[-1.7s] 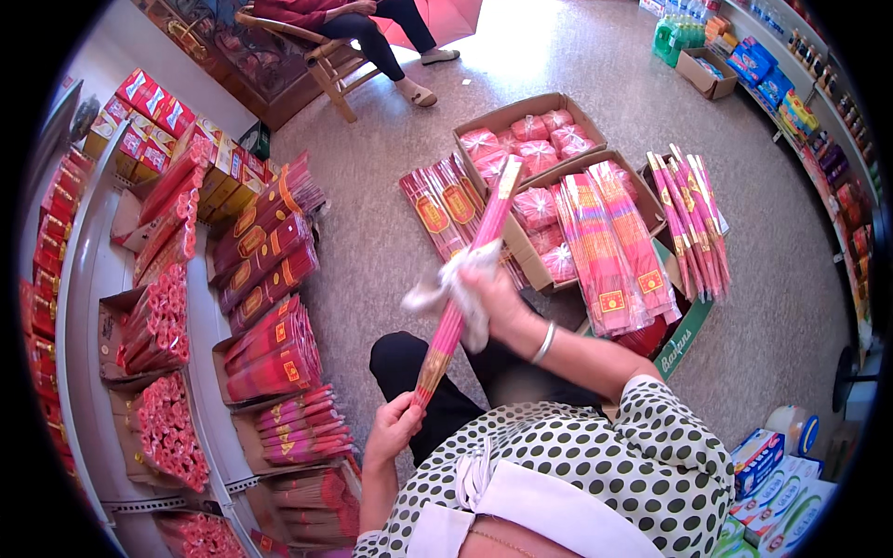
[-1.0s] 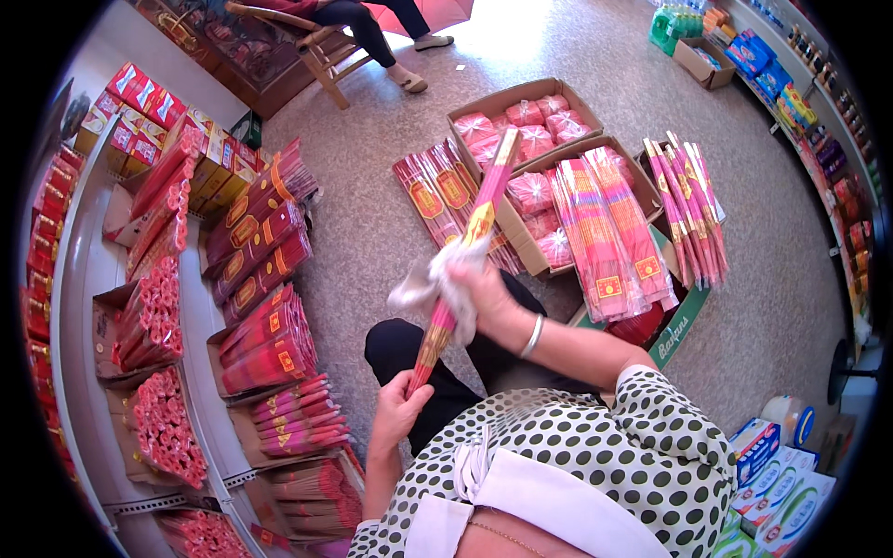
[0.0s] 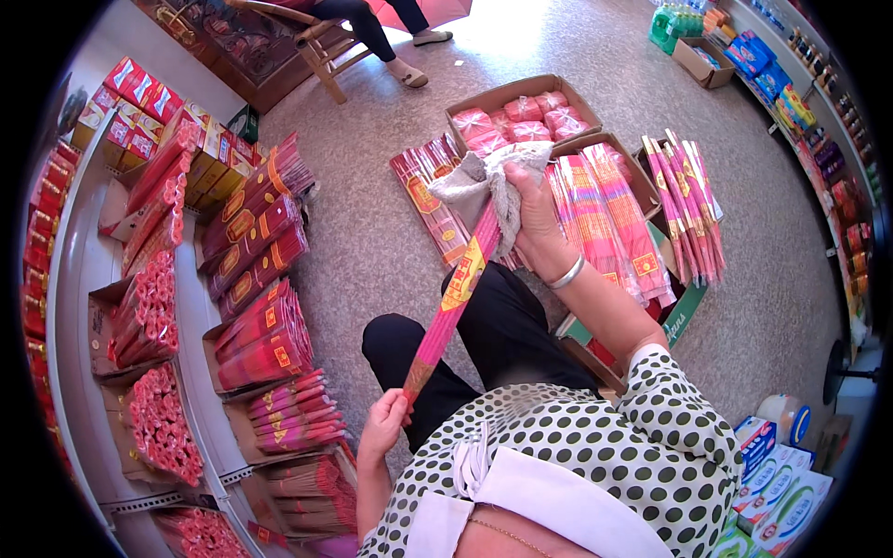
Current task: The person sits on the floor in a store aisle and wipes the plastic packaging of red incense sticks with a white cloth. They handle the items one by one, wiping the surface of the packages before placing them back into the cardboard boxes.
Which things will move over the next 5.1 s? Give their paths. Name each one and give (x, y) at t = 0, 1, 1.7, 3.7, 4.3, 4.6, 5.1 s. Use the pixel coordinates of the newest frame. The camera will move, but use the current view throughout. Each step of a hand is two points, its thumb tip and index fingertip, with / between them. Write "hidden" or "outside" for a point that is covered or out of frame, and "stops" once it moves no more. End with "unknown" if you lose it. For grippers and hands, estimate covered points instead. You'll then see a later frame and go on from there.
white cloth: (491, 179) (452, 245) (454, 240) (498, 281) (560, 266) (670, 275) (672, 287)
pink and gold incense pack: (460, 282) (456, 282) (451, 286) (288, 445) hidden hidden hidden
left hand: (406, 396)/(412, 397) (406, 405)/(418, 412) (411, 415)/(411, 406) (299, 440)/(307, 438) (410, 413)/(416, 411) (401, 406)/(407, 406) (376, 406)/(384, 408)
right hand: (511, 166)/(502, 162) (469, 222)/(459, 217) (465, 220)/(460, 215) (510, 250)/(497, 250) (572, 239)/(575, 231) (671, 264)/(677, 260) (678, 274)/(682, 266)

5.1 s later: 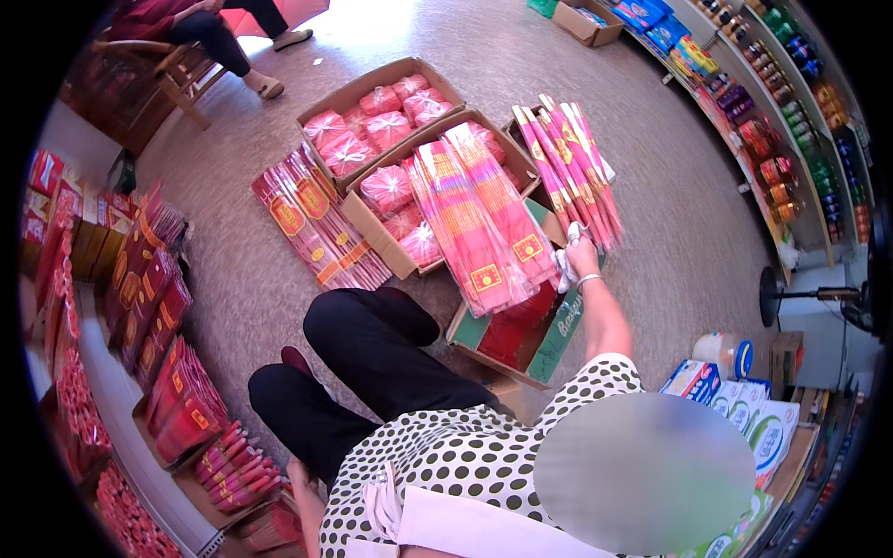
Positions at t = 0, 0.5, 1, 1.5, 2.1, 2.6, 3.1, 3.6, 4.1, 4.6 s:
white cloth: (568, 261) (559, 257) (562, 251) (398, 348) (386, 240) (297, 337) (403, 162) (302, 327) (388, 189) (303, 326)
pink and gold incense pack: (543, 167) (538, 166) (545, 169) (349, 181) (233, 214) (333, 199) (354, 280) (348, 231) (348, 305) (324, 248)
left hand: (296, 447)/(303, 448) (285, 455)/(290, 455) (235, 415)/(238, 411) (352, 298)/(358, 286) (289, 362)/(284, 356) (329, 382)/(313, 360) (314, 423)/(307, 413) (307, 396)/(301, 390) (294, 444)/(309, 446) (297, 391)/(322, 397)
right hand: (572, 247)/(576, 236) (563, 249)/(567, 244) (561, 233)/(556, 234) (392, 324)/(382, 314) (435, 206)/(395, 201) (309, 351)/(297, 307) (410, 147)/(412, 132) (307, 316)/(304, 285) (397, 178)/(390, 172) (300, 319)/(296, 297)

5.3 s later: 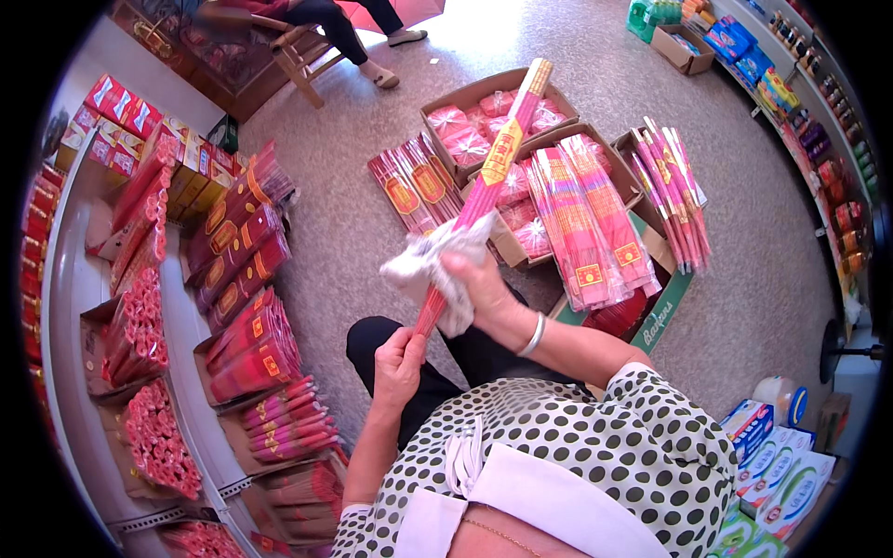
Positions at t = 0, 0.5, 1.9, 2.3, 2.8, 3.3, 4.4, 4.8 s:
white cloth: (437, 268) (431, 273) (502, 171) (423, 265) (429, 267) (470, 225) (409, 236) (406, 278)
pink and gold incense pack: (483, 193) (462, 205) (476, 243) (456, 206) (461, 209) (472, 257) (447, 160) (388, 183)
left hand: (420, 335)/(428, 339) (404, 343)/(428, 357) (409, 373)/(412, 381) (412, 361)/(420, 373) (411, 365)/(422, 377) (404, 390)/(424, 407) (402, 324)/(426, 323) (366, 326)/(383, 315)
right hand: (446, 257)/(435, 239) (438, 264)/(431, 248) (519, 158)/(507, 152) (429, 258)/(426, 240) (435, 262)/(430, 244) (486, 212)/(475, 199) (424, 226)/(413, 210) (401, 281)/(389, 256)

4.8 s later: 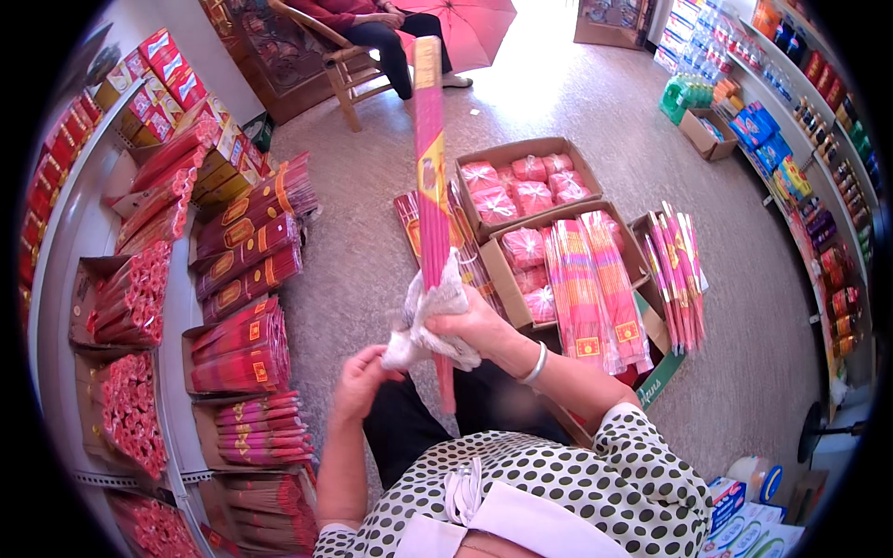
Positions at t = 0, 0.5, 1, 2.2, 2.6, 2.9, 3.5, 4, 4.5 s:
white cloth: (433, 322) (426, 388) (438, 399) (443, 309) (427, 280) (480, 227) (430, 328) (520, 221) (423, 343)
pink and gold incense pack: (434, 230) (315, 306) (308, 325) (379, 304) (436, 285) (479, 265) (467, 262) (461, 329) (453, 297)
left hand: (381, 358)/(397, 350) (341, 330)/(349, 312) (312, 327)/(321, 310) (374, 324)/(397, 320) (441, 349)/(437, 329) (453, 405)/(446, 384) (426, 386)/(414, 374) (398, 441)/(393, 425) (405, 431)/(408, 423)
right hand: (428, 324)/(419, 298) (425, 402)/(407, 380) (434, 409)/(420, 398) (462, 288)/(440, 287) (433, 265)/(426, 255) (498, 210)/(486, 209) (430, 315)/(430, 297) (532, 206)/(521, 201) (425, 334)/(419, 318)

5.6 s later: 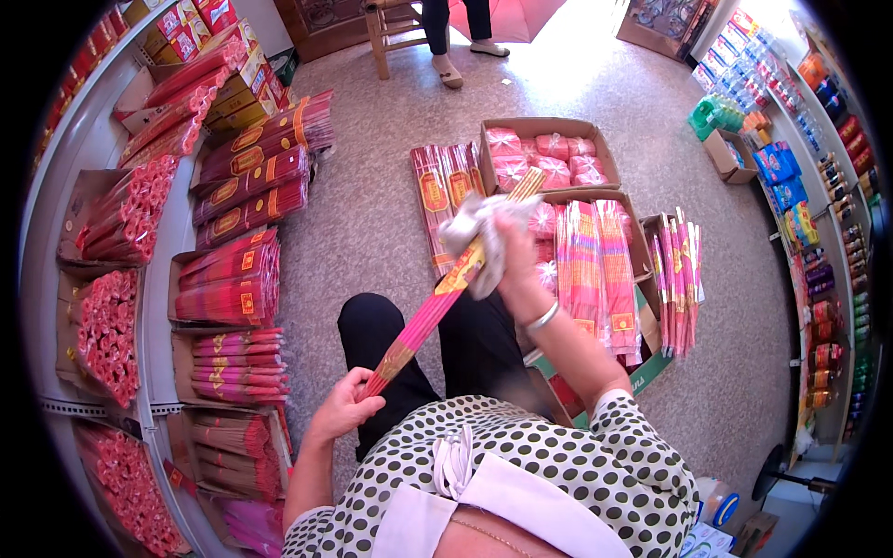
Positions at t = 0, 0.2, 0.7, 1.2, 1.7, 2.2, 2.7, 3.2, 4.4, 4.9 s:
white cloth: (487, 233) (526, 204) (419, 313) (522, 193) (413, 294) (484, 188) (419, 270) (482, 287) (666, 342) (675, 355)
pink and gold incense pack: (452, 286) (462, 291) (454, 246) (458, 282) (458, 224) (431, 294) (400, 301) (257, 356) hidden hidden
left hand: (381, 395)/(381, 387) (381, 402)/(384, 399) (400, 361)/(413, 365) (385, 382)/(388, 375) (397, 359)/(401, 354) (361, 419)/(368, 412) (368, 410)/(376, 406) (306, 388)/(307, 392) (364, 355)/(358, 356) (364, 351)/(358, 351)
right hand: (501, 214)/(493, 205) (543, 187)/(528, 178) (422, 300)/(415, 286) (535, 176)/(525, 170) (419, 286)/(413, 267) (495, 171)/(485, 167) (421, 246)/(414, 242) (488, 264)/(479, 260) (667, 327)/(669, 327) (679, 345)/(689, 350)

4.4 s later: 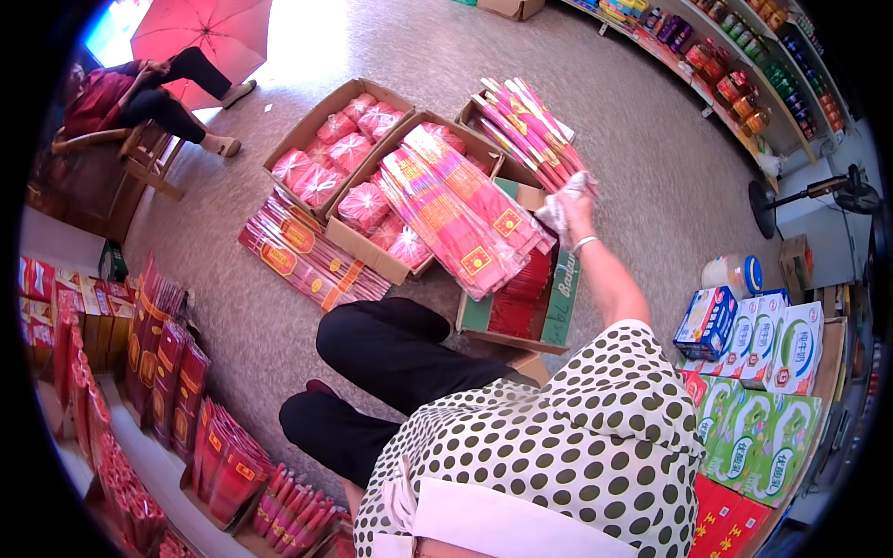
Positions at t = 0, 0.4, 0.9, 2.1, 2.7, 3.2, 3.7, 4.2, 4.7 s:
white cloth: (562, 206) (586, 203) (577, 193) (469, 273) (379, 304) (312, 345) (373, 185) (311, 363) (346, 176)
pink and gold incense pack: hidden (557, 137) (542, 131) (437, 163) (216, 294) (316, 233) (357, 311) (311, 281) (345, 310)
left hand: (346, 431)/(345, 433) (343, 429)/(341, 431) (326, 454)/(324, 454) (250, 371)/(248, 364) (295, 360)/(289, 345) (350, 381)/(334, 363) (352, 438)/(346, 420) (327, 413)/(345, 400) (346, 447)/(344, 435)
right hand: (552, 194)/(554, 192) (583, 192)/(596, 187) (575, 183)/(588, 174) (466, 257)/(458, 249) (388, 282)/(368, 280) (322, 336)/(307, 316) (375, 169)/(362, 166) (316, 346)/(299, 334) (353, 164)/(346, 157)

